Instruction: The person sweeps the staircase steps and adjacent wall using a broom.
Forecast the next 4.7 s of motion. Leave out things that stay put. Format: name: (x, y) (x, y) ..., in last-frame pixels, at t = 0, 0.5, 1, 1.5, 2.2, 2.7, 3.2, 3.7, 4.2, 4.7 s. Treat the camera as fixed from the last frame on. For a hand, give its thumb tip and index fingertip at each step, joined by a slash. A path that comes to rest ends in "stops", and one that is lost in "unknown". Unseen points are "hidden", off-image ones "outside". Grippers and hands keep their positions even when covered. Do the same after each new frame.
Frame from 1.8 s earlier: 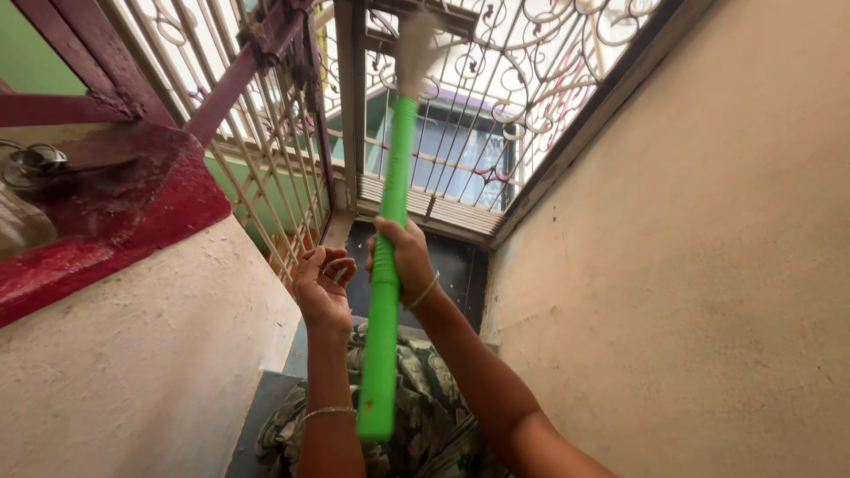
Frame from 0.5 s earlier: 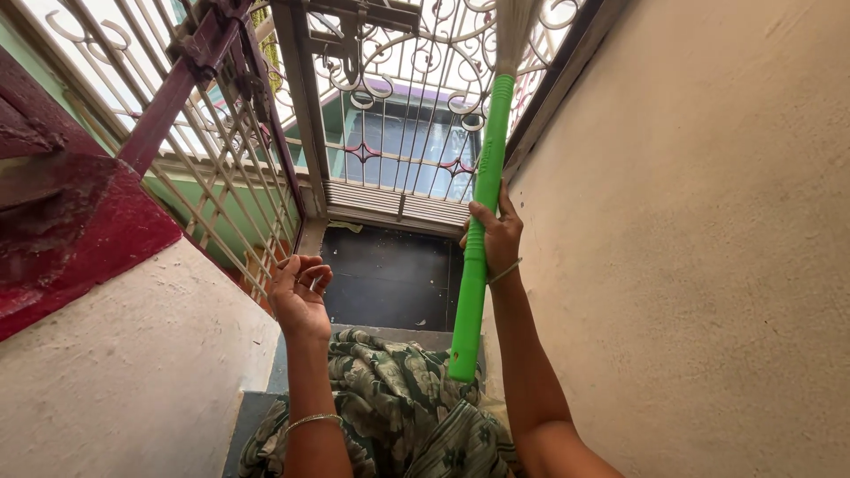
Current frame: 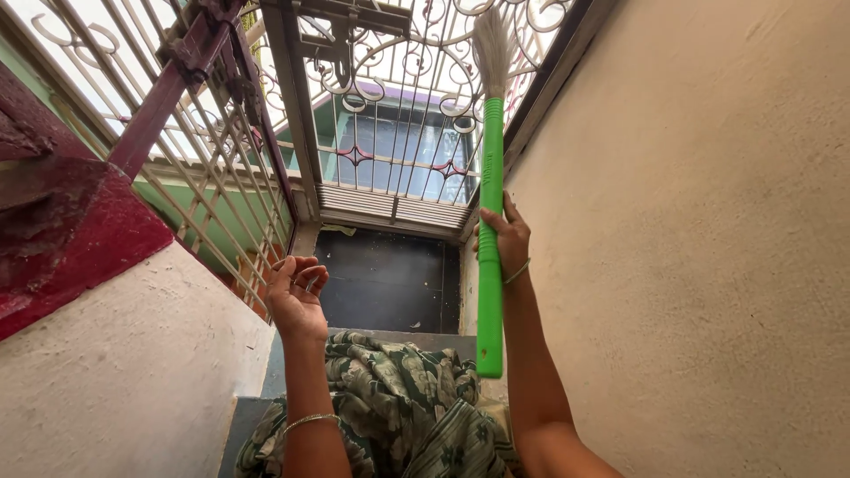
grass broom with green handle: (493, 173) (484, 182) (474, 190) (468, 193) (480, 233) (469, 215) (488, 223) (479, 244) (478, 257) (483, 234)
left hand: (288, 260)/(295, 262) (290, 261)/(298, 262) (305, 259)/(313, 260) stops
right hand: (481, 212)/(493, 186) (475, 227)/(486, 198) (462, 232)/(479, 204) (461, 234)/(474, 207) (483, 258)/(486, 239) (474, 249)/(476, 226) (485, 250)/(491, 229) (479, 275)/(485, 250) (475, 283)/(481, 259) (487, 268)/(491, 244)

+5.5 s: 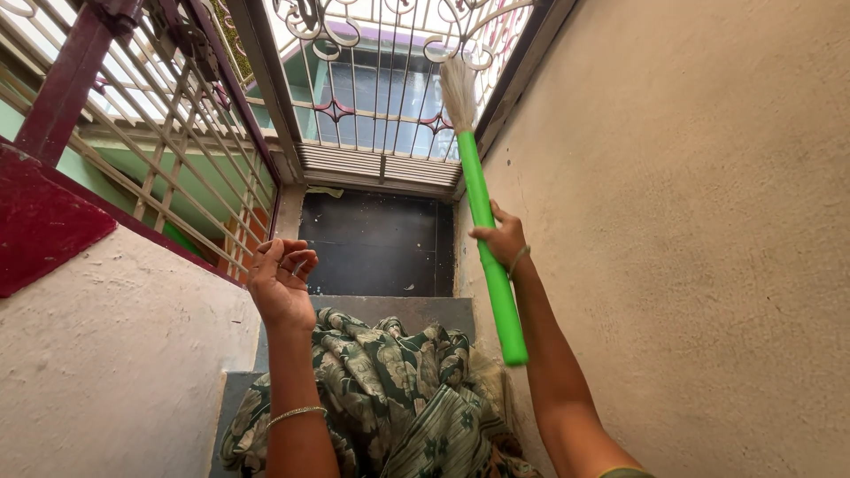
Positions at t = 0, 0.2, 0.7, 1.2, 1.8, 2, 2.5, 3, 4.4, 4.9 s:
grass broom with green handle: (477, 189) (454, 197) (459, 192) (471, 200) (445, 215) (460, 205) (528, 97) (512, 154) (491, 273) (482, 117)
left hand: (273, 243)/(281, 243) (273, 243)/(281, 243) (273, 242)/(282, 242) (270, 242)/(279, 243) (276, 238)/(285, 238) (285, 236)/(293, 236) (292, 233)/(300, 235) stops
right hand: (470, 229)/(489, 196) (455, 238)/(468, 204) (454, 229)/(471, 200) (466, 234)/(482, 206) (451, 264)/(465, 227) (458, 281)/(477, 235) (514, 140)/(522, 108) (506, 206)/(505, 185) (488, 279)/(486, 287) (467, 207)/(501, 139)

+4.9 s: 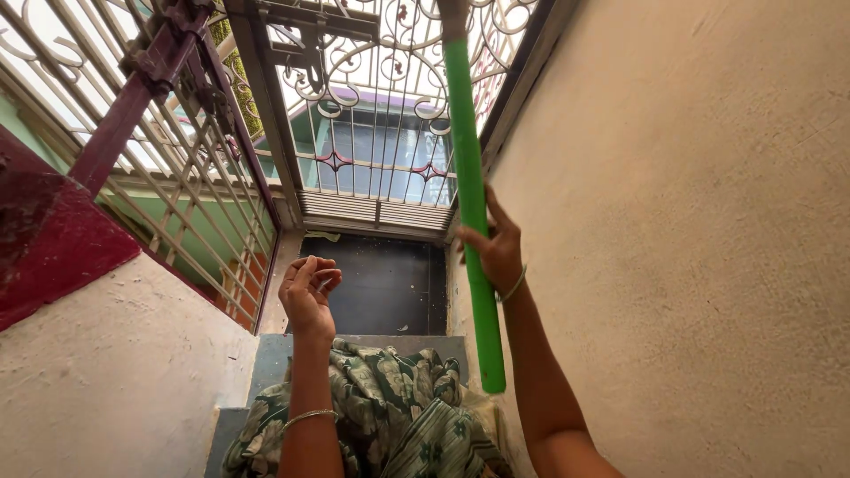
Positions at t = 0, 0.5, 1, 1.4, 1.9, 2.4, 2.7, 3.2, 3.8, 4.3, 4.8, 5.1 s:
grass broom with green handle: (467, 159) (452, 150) (400, 166) (374, 144) (384, 144) (380, 141) (357, 151) (336, 186) (323, 177) (320, 208) (253, 213) (248, 237)
left hand: (309, 260)/(314, 261) (296, 256)/(303, 258) (301, 259)/(308, 261) (297, 260)/(304, 263) (290, 264)/(297, 265) (281, 267)/(290, 267) (274, 267)/(282, 269) (275, 269)/(282, 269) (268, 267)/(275, 267) (271, 266)/(277, 267) (268, 268)/(276, 270) (263, 270)/(269, 271)
right hand: (457, 232)/(483, 177) (464, 192)/(459, 157) (396, 220)/(406, 180) (372, 173)/(374, 145) (393, 166)/(384, 155) (385, 169)/(380, 151) (363, 194)/(366, 155) (348, 211)/(347, 181) (328, 222)/(340, 181) (328, 235)/(331, 220) (317, 286)/(294, 254) (310, 302)/(289, 275)

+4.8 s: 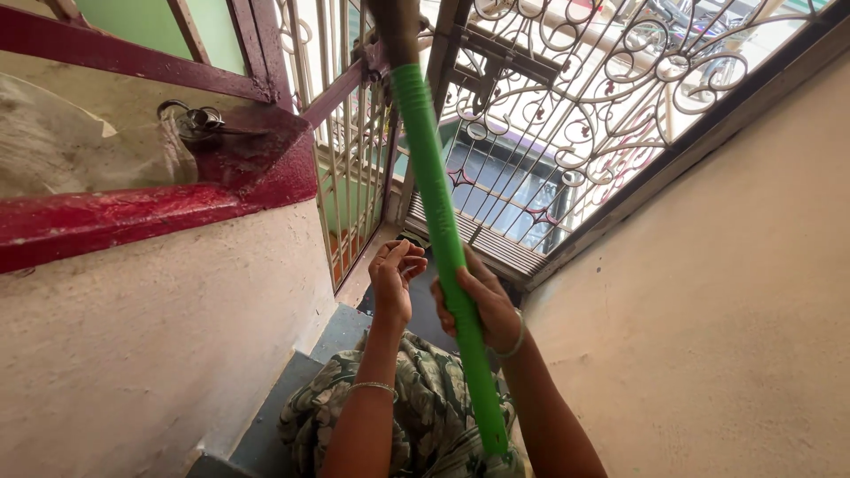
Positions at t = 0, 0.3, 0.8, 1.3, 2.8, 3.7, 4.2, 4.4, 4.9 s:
grass broom with green handle: (433, 193) (420, 210) (419, 248) (442, 285) (415, 133) (441, 201) (426, 184) (435, 157) (422, 155)
left hand: (403, 243)/(408, 248) (399, 244)/(403, 246) (389, 244)/(391, 249) (375, 247)/(378, 250) (375, 249)/(377, 253) (394, 249)/(396, 253) (391, 249)/(393, 252) (383, 250)/(386, 254) (375, 249)/(379, 254)
right hand: (462, 270)/(444, 238) (449, 281)/(433, 254) (453, 324)/(437, 302) (476, 360)/(465, 334) (412, 173)/(410, 165) (436, 231)/(435, 223) (430, 206)/(422, 205) (432, 168)/(425, 173) (419, 170)/(420, 158)

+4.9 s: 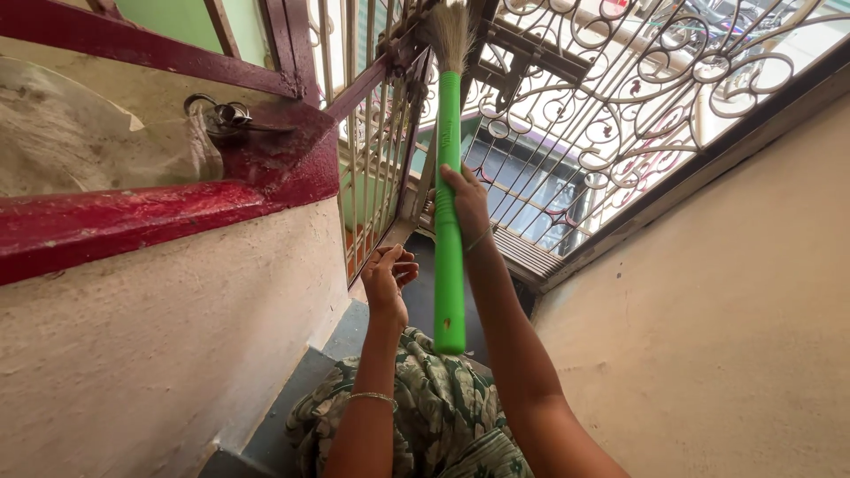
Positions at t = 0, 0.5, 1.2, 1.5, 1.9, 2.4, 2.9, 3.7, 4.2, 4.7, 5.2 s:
grass broom with green handle: (449, 153) (453, 190) (447, 232) (435, 243) (426, 253) (442, 276) (431, 274) (476, 255) (421, 235) (442, 242) (450, 230)
left hand: (395, 246)/(399, 251) (396, 246)/(401, 250) (399, 247)/(402, 251) (400, 245)/(403, 249) (396, 248)/(397, 252) (380, 253)/(379, 256) (378, 256)/(379, 258) (383, 255)/(384, 257) (384, 252)/(384, 254) stops
right hand: (445, 168)/(446, 156) (443, 221)/(445, 204) (449, 283)/(458, 252) (456, 317)/(462, 275) (448, 350)/(464, 298) (490, 379)/(499, 337) (488, 382)/(495, 347) (507, 347)/(518, 325) (477, 347)/(486, 317) (492, 350)/(504, 324) (503, 351)/(515, 325)

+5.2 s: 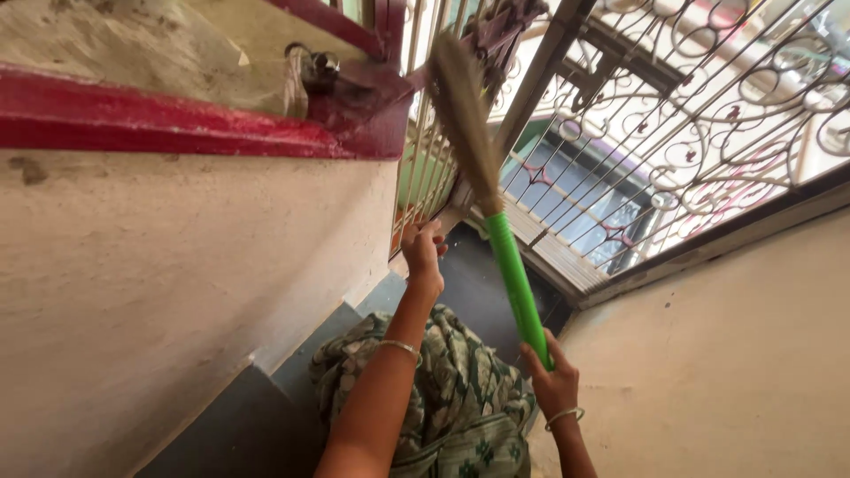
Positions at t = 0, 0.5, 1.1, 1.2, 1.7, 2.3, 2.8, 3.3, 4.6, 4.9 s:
grass broom with green handle: (499, 226) (416, 237) (465, 249) (501, 244) (503, 237) (469, 198) (486, 227) (480, 179) (551, 226) (514, 198)
right hand: (524, 355)/(542, 334) (476, 350)/(492, 318) (505, 361)/(519, 339) (522, 358)/(536, 342) (506, 314)/(514, 304) (481, 294)/(489, 284) (502, 331)/(506, 328) (479, 255)/(478, 266) (532, 262)/(524, 282) (514, 254)/(516, 273)

